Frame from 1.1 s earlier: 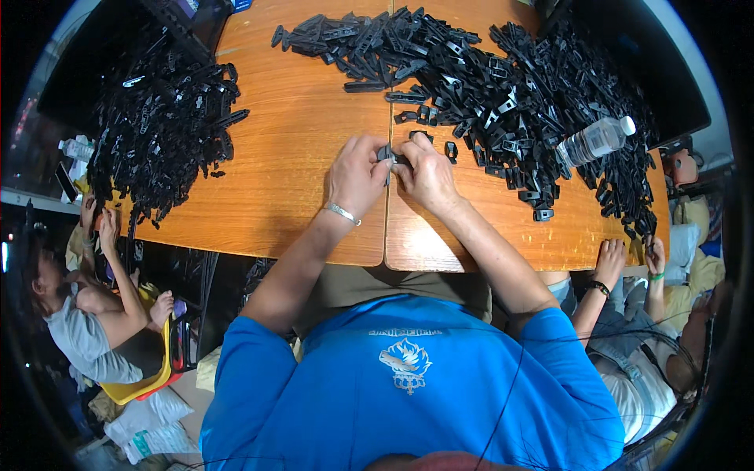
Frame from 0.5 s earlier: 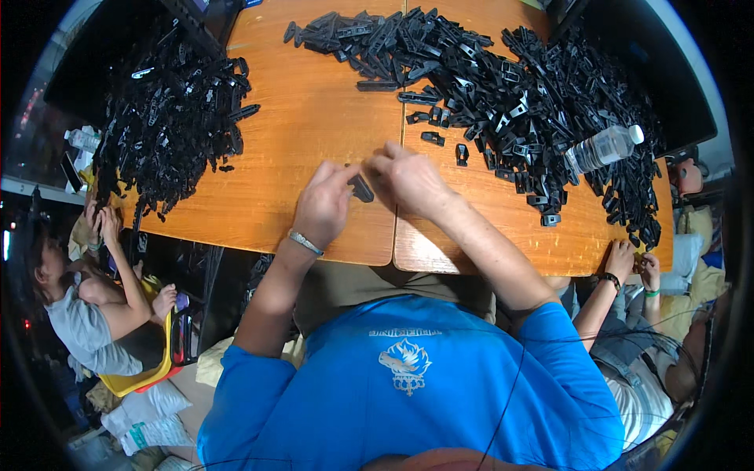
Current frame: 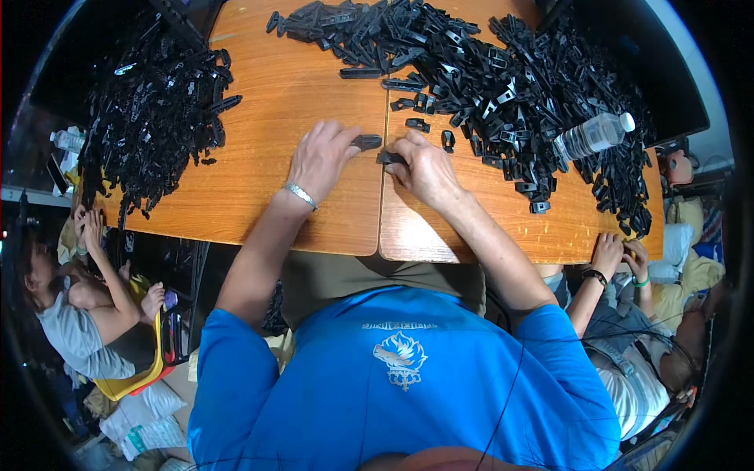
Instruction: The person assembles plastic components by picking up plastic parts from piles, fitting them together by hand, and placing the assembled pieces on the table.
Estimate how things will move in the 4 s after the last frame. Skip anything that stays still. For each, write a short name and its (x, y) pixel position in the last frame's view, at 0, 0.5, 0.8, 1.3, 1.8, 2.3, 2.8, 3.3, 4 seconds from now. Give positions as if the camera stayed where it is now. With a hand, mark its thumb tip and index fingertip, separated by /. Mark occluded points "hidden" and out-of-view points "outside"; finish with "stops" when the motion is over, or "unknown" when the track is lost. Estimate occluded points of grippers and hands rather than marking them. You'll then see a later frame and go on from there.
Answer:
long black plastic base piece: (366, 142) (353, 145) (348, 144) (348, 176) stops
long black plastic base piece: (360, 73) (360, 73) (360, 73) (360, 73) (348, 96) (342, 120) (336, 128) (346, 148) (350, 164)
long black plastic base piece: (402, 85) (402, 85) (402, 85) (402, 85) (402, 85) (402, 85) (402, 85) (402, 85) (382, 94)
small black plastic clip: (390, 158) (381, 136) (373, 149) (360, 172) stops
small black plastic clip: (417, 124) (417, 124) (417, 124) (405, 127) (394, 131) (381, 135) (362, 122) (362, 138) (362, 162)
small black plastic clip: (402, 104) (402, 104) (402, 104) (402, 104) (402, 104) (402, 104) (402, 104) (402, 104) (400, 128)
left hand: (352, 152)/(355, 135) (347, 155)/(341, 144) (345, 153)/(340, 143) (344, 94)/(342, 80) (344, 106)/(338, 101) (328, 112)/(336, 101) (334, 139)/(330, 129) (334, 149)/(333, 138) (372, 100)/(368, 94)
right hand: (391, 169)/(389, 153) (378, 148)/(378, 131) (359, 152)/(359, 140) (399, 113)/(395, 103) (391, 134)/(382, 125) (398, 143)/(391, 136) (367, 131)/(365, 117) (357, 156)/(360, 144) (396, 138)/(400, 129)

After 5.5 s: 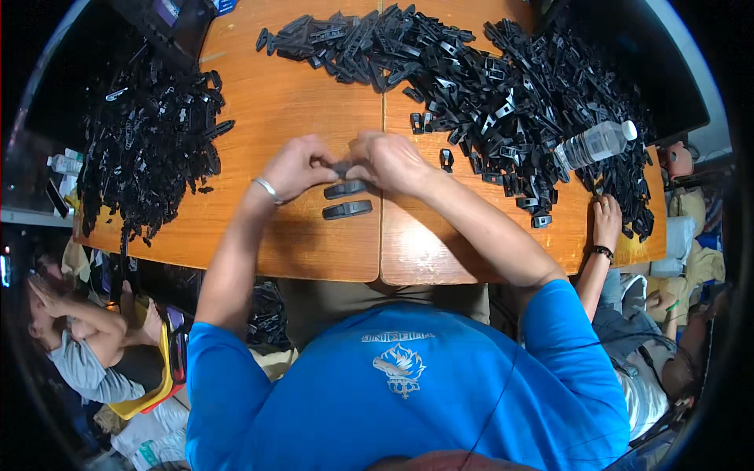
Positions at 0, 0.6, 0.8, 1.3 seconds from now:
long black plastic base piece: hidden (344, 78) (349, 98) (348, 137)
small black plastic clip: (417, 122) (405, 135) (400, 140) (398, 153)
left hand: (327, 159)/(327, 148) (337, 82)/(340, 71) (343, 105)/(343, 94) (339, 144)/(335, 134)
right hand: (354, 163)/(360, 153) (409, 133)/(413, 124) (405, 146)/(400, 135) (401, 159)/(405, 146)

